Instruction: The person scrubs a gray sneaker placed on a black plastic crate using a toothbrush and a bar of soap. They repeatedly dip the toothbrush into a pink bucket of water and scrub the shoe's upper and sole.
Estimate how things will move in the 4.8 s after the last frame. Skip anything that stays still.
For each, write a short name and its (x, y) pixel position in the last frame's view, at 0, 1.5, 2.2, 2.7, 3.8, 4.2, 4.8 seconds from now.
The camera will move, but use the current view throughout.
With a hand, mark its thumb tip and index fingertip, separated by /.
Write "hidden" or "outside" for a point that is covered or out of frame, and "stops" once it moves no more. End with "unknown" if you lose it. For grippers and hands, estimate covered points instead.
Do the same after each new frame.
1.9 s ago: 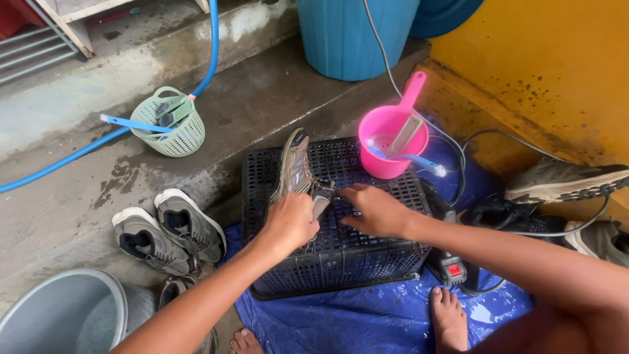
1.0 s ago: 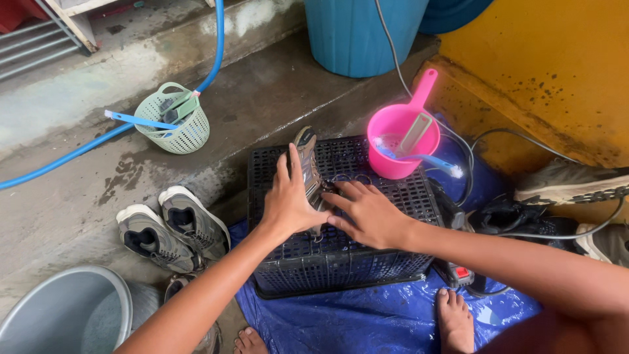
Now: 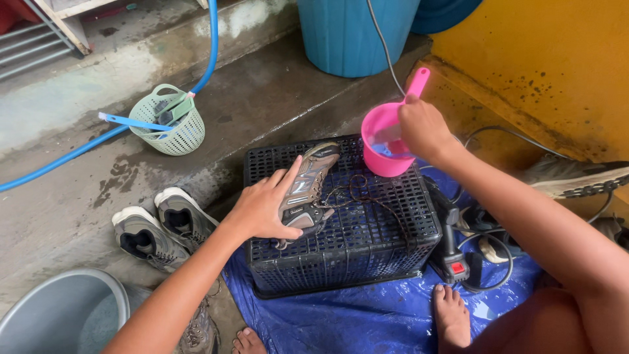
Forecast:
gray-brown sneaker with loose laces: (306, 192) (297, 193) (293, 200) (283, 190) (301, 197) (300, 192) (307, 197)
pale green scrub brush: (389, 134) (364, 130) (299, 163) (291, 167) (315, 177) (312, 196) (322, 175)
left hand: (299, 236)/(301, 160) (324, 207)/(267, 155) (319, 251)/(281, 160) (320, 252)/(279, 160) (319, 250)/(291, 161) (307, 244)/(289, 160) (324, 247)/(295, 161)
right hand: (406, 134)/(406, 129) (361, 145)/(364, 132) (304, 186)/(308, 160) (298, 192)/(303, 165) (320, 201)/(326, 176) (316, 229)/(325, 198) (332, 193)/(334, 172)

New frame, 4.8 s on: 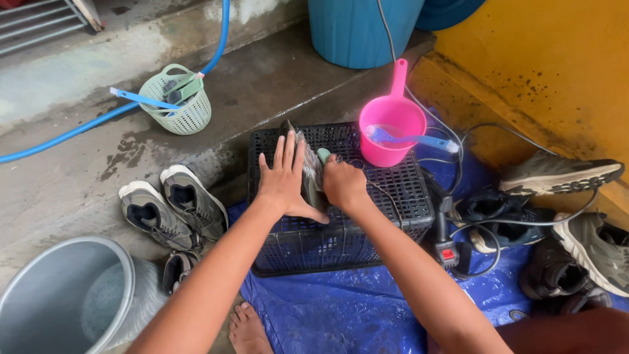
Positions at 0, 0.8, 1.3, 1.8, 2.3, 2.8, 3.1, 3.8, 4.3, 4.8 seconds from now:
pale green scrub brush: (325, 158) (336, 175) (355, 146) (378, 110) (327, 159) (331, 158) (336, 180) (338, 165) (337, 166) (331, 166)
right hand: (333, 175)/(336, 156) (339, 200)/(345, 176) (386, 133)/(396, 133) (374, 130)/(375, 108) (327, 180)/(335, 158) (337, 177)/(339, 157) (328, 212)/(345, 182) (340, 183)/(346, 165) (339, 184)/(345, 165) (332, 187)/(338, 167)

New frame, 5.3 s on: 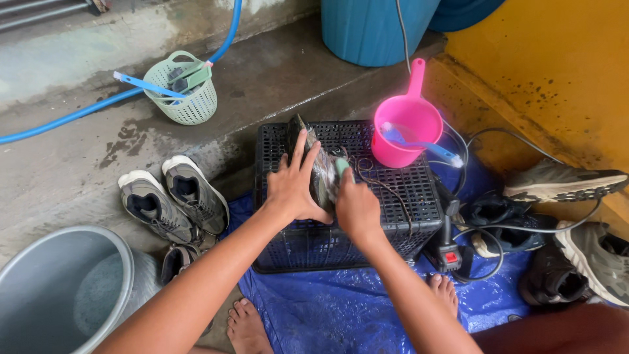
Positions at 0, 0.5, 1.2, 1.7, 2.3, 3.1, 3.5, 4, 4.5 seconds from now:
gray-brown sneaker with loose laces: (322, 170) (324, 171) (323, 169) (323, 171) (324, 171) (329, 173) (325, 167) (325, 175) (302, 176)
pale green scrub brush: (342, 169) (347, 179) (346, 169) (346, 171) (351, 162) (320, 168) (322, 178) (347, 171) (348, 171)
left hand: (329, 222)/(316, 144) (328, 221)/(316, 144) (327, 217)/(317, 145) (328, 217)/(317, 147) (330, 221)/(318, 147) (311, 205)/(315, 145) (319, 211)/(316, 147) (338, 228)/(319, 148) (337, 217)/(314, 171)
right hand: (345, 191)/(350, 169) (348, 204)/(352, 179) (349, 194)/(351, 167) (346, 192)/(350, 171) (351, 179)/(356, 162) (319, 192)/(326, 168) (325, 206)/(330, 179) (348, 195)/(354, 170) (349, 187)/(350, 171)

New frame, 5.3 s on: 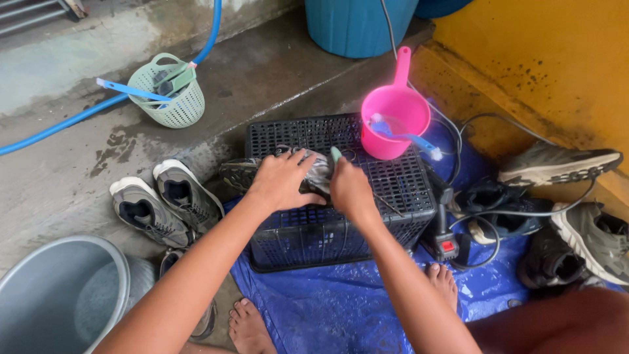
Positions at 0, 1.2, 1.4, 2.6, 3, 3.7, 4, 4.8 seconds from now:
gray-brown sneaker with loose laces: (285, 175) (282, 178) (280, 175) (277, 176) (288, 174) (300, 177) (308, 176) (304, 171)
pale green scrub brush: (336, 157) (334, 163) (327, 173) (328, 155) (331, 154) (326, 177) (327, 167) (331, 161)
left hand: (327, 202)/(315, 156) (314, 211)/(316, 157) (314, 211)/(316, 156) (313, 212)/(309, 157) (305, 208)/(293, 153) (327, 187)/(277, 132) (314, 170)/(294, 130) (293, 153)/(280, 127)
right hand: (340, 170)/(342, 163) (337, 177)/(340, 167) (333, 194)/(336, 174) (332, 172)/(334, 161) (336, 170)/(338, 159) (328, 191)/(327, 178) (331, 191)/(335, 169) (331, 187)/(338, 162)

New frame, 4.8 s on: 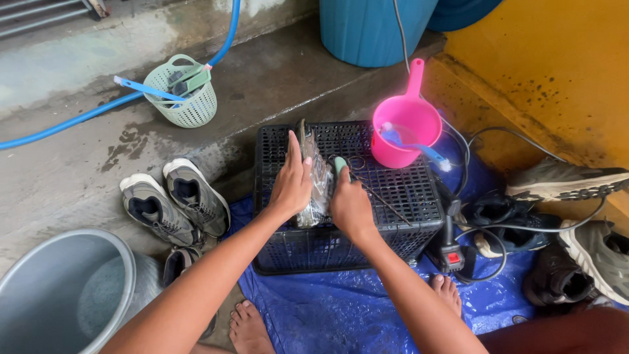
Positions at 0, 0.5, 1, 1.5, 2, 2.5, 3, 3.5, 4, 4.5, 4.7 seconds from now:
pale green scrub brush: (341, 168) (322, 151) (324, 151) (371, 115) (385, 131) (387, 134) (358, 105) (312, 122) (302, 113) (306, 111) (306, 143)
left hand: (304, 159)/(293, 132) (305, 163)/(295, 134) (307, 164)/(296, 132) (304, 161)/(294, 131) (304, 160)/(295, 132) (303, 157)/(295, 130) (306, 158)/(297, 130) (306, 163)/(295, 131) (312, 167)/(298, 133) stops
right hand: (339, 193)/(348, 169) (323, 166)/(329, 155) (323, 168)/(330, 169) (375, 127)/(375, 128) (389, 139)/(394, 132) (392, 141)/(398, 139) (385, 126)/(368, 114) (313, 137)/(316, 120) (295, 136)/(307, 112) (308, 123)/(311, 110) (312, 167)/(315, 142)

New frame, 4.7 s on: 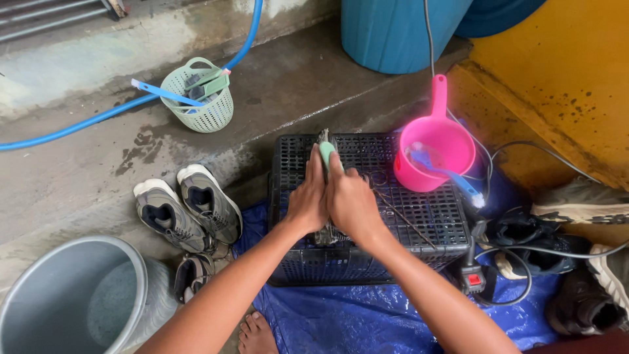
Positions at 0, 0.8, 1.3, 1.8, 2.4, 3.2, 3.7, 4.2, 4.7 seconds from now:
pale green scrub brush: (327, 155) (326, 118) (328, 120) (329, 134) (323, 126) (326, 146) (328, 126) (327, 120) (331, 124)
right hand: (333, 181)/(336, 154) (328, 127)/(328, 120) (332, 126)/(332, 118) (330, 151)/(332, 132) (327, 144)/(325, 125) (332, 171)/(330, 148) (330, 142)/(330, 124) (328, 133)/(329, 119) (335, 136)/(334, 123)

